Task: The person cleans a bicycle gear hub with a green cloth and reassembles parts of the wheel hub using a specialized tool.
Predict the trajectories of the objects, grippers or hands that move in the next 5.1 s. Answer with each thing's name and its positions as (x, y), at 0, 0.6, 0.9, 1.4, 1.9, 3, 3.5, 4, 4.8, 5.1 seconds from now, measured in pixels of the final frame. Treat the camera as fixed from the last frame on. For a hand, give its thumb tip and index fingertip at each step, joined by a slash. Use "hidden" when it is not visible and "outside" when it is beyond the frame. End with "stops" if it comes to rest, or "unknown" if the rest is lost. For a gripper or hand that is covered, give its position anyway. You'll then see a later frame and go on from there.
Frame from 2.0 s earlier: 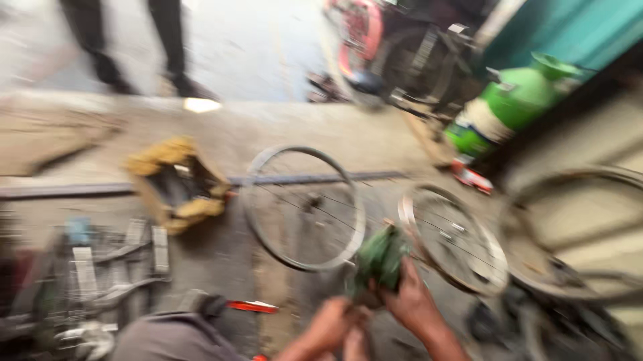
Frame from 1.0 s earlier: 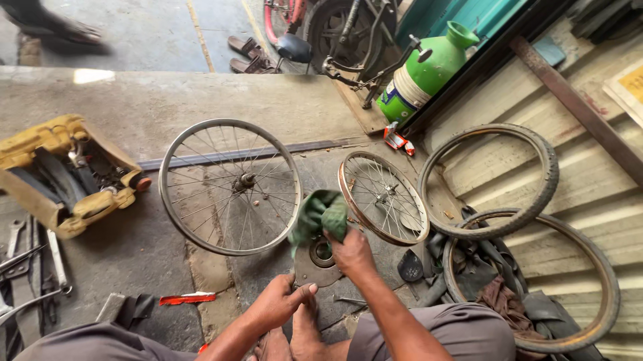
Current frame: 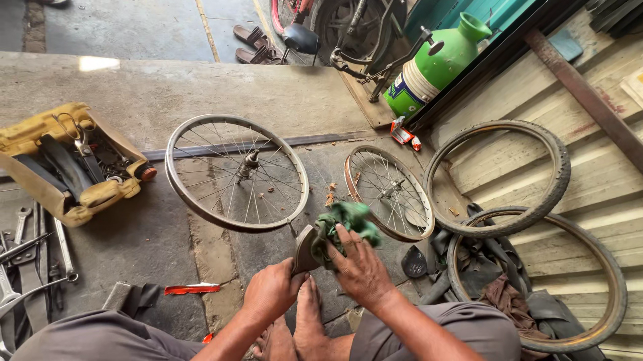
green cloth: (346, 225) (321, 271) (352, 243) (327, 235) (352, 279) (349, 236) (336, 214) (330, 241) (363, 233) (336, 235)
metal freewheel clamp tool with handle: (306, 251) (306, 249) (294, 243) (312, 259) (304, 251) (298, 247) (316, 259) (315, 263) stops
dark toothed freewheel gear: (318, 246) (309, 236) (304, 231) (309, 236) (315, 240) (306, 234) (325, 247) (324, 252) (326, 249) (323, 254)
left hand: (305, 272)/(294, 271) (298, 271)/(294, 259) (294, 269)/(289, 258) (304, 284)/(298, 277) (295, 273)/(287, 264) (299, 278)/(296, 272) (316, 283)/(311, 282) (318, 286)/(312, 292) (317, 289)/(308, 293) (320, 293)/(306, 268)
right hand: (342, 261)/(334, 236) (333, 242)/(325, 243) (368, 221)/(375, 217) (330, 254)/(330, 242) (351, 265)/(356, 249) (354, 246)/(362, 224) (341, 219)/(347, 216) (330, 236)/(338, 230) (359, 215)/(373, 208) (323, 244)/(338, 231)

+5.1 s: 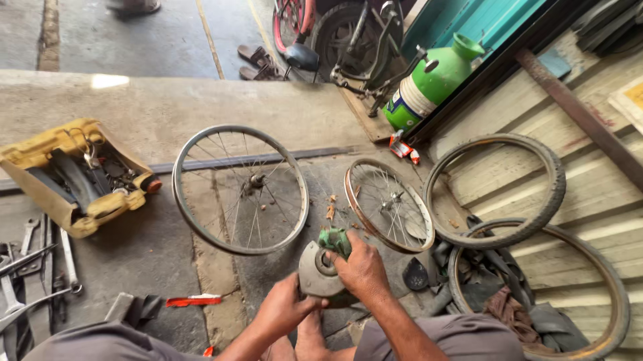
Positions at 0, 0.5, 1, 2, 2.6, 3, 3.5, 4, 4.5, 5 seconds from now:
green cloth: (336, 243) (354, 254) (354, 285) stops
metal freewheel clamp tool with handle: (320, 273) (277, 263) (275, 259) (281, 268) (278, 268) (280, 267) (276, 261) (281, 257) (284, 244) (209, 189)
dark toothed freewheel gear: (327, 262) (277, 238) (275, 238) (286, 245) (288, 248) (291, 248) (281, 240) (280, 237) (246, 239) (145, 248)
left hand: (324, 302)/(310, 276) (292, 263)/(288, 265) (277, 261)/(285, 269) (285, 265)/(287, 270) (288, 271)/(285, 276) (287, 269)/(286, 280) (280, 262)/(280, 274) (281, 260)/(286, 270) (249, 240)/(249, 243) (150, 233)/(163, 244)
right hand: (326, 252)/(341, 239) (361, 224)/(371, 224) (300, 256)/(304, 255) (290, 298)/(295, 269) (297, 290)/(309, 271) (316, 277)/(306, 262) (307, 283)/(309, 256) (306, 299)/(307, 282) (319, 272)/(319, 264) (234, 209)/(239, 196)

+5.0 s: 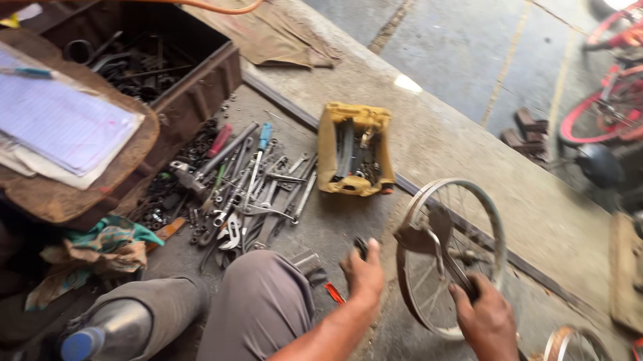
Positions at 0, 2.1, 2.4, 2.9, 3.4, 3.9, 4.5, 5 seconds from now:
metal freewheel clamp tool with handle: (430, 239) (183, 243) stops
dark toothed freewheel gear: (361, 248) hidden hidden (408, 277) (447, 343) outside outside outside
thin bent wire spoke: hidden hidden hidden (472, 283) outside outside outside outside
right hand: (451, 288)/(463, 279) (192, 200)/(194, 205) (218, 206)/(225, 209) (456, 283)/(449, 277) outside outside outside outside

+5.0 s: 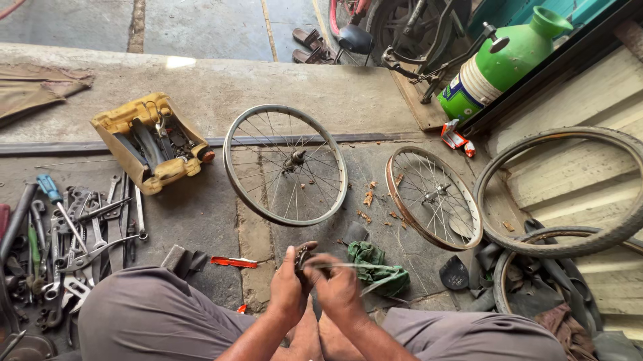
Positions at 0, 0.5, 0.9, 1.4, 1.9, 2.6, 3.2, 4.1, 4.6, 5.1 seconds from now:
thin bent wire spoke: (370, 267) (367, 254) (361, 252) (364, 255) (364, 254) (358, 254) (359, 249) (355, 250) (360, 256) (367, 245)
right hand: (311, 266)/(311, 263) (319, 255)/(316, 253) (311, 259)/(309, 259) (311, 264)/(310, 263) (313, 261)/(312, 257) (311, 264)/(312, 259) (313, 255)/(311, 254) (309, 261)/(310, 257) (311, 262)/(312, 256) (322, 251)/(319, 252)

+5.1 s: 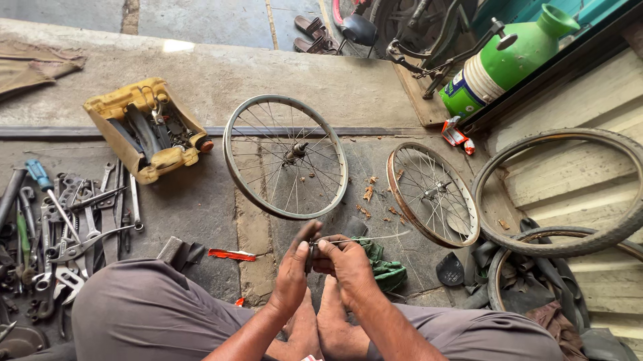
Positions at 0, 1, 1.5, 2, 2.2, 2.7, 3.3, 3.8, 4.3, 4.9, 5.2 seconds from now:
green cloth: (384, 267) (384, 267) (384, 267) (371, 267) (381, 252) (388, 255) (390, 249) (399, 268) (379, 256) stops
dark toothed freewheel gear: (309, 256) (331, 250) (327, 244) (239, 252) (244, 259) (265, 253) (293, 245) (345, 224) (318, 208) (338, 227) (336, 227)
thin bent wire spoke: (368, 239) (341, 243) (327, 246) (256, 260) hidden hidden hidden (268, 247) stops
left hand: (298, 240)/(312, 223) (318, 225)/(346, 220) (316, 224)/(342, 231) (250, 251)/(241, 252) (249, 238)/(257, 247) (229, 220)/(232, 242) (310, 246)/(300, 230) (362, 224)/(357, 219) (319, 177)/(338, 184) (331, 211)/(355, 205) (353, 225)/(372, 213)
right hand: (322, 244)/(319, 244) (349, 250)/(351, 237) (394, 228)/(394, 220) (391, 273)/(391, 265) (401, 256)/(399, 246) (411, 242)/(418, 232) (385, 225)/(386, 219) (402, 224)/(388, 220) (387, 245)/(375, 237) (336, 266)/(338, 250) (338, 266)/(343, 250)

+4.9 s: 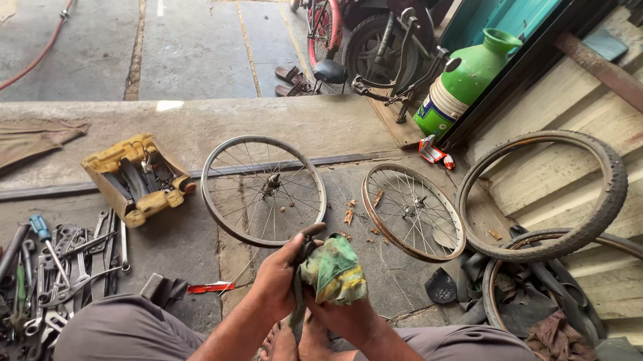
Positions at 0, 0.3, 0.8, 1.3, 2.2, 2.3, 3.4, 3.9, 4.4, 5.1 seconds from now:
green cloth: (332, 273) (338, 275) (316, 290) (326, 274) (344, 274) (346, 252) (301, 310) (315, 271) (299, 307) (311, 284)
dark toothed freewheel gear: (306, 251) (304, 251) (301, 253) (298, 254) (296, 264) (289, 258) (317, 271) (307, 283) stops
left hand: (298, 236)/(323, 229) (313, 247)/(334, 234) (296, 252)/(317, 237) (279, 240)/(307, 236) (276, 240)/(306, 236) (270, 241)/(299, 235) (313, 264)/(328, 252) (301, 255)/(321, 248) stops
right hand: (305, 288)/(303, 272) (309, 289)/(312, 273) (327, 255)/(320, 259) (295, 293)/(298, 273) (345, 264)/(345, 254) (355, 265)/(350, 257) (323, 274)/(329, 268) (301, 290)/(312, 278) stops

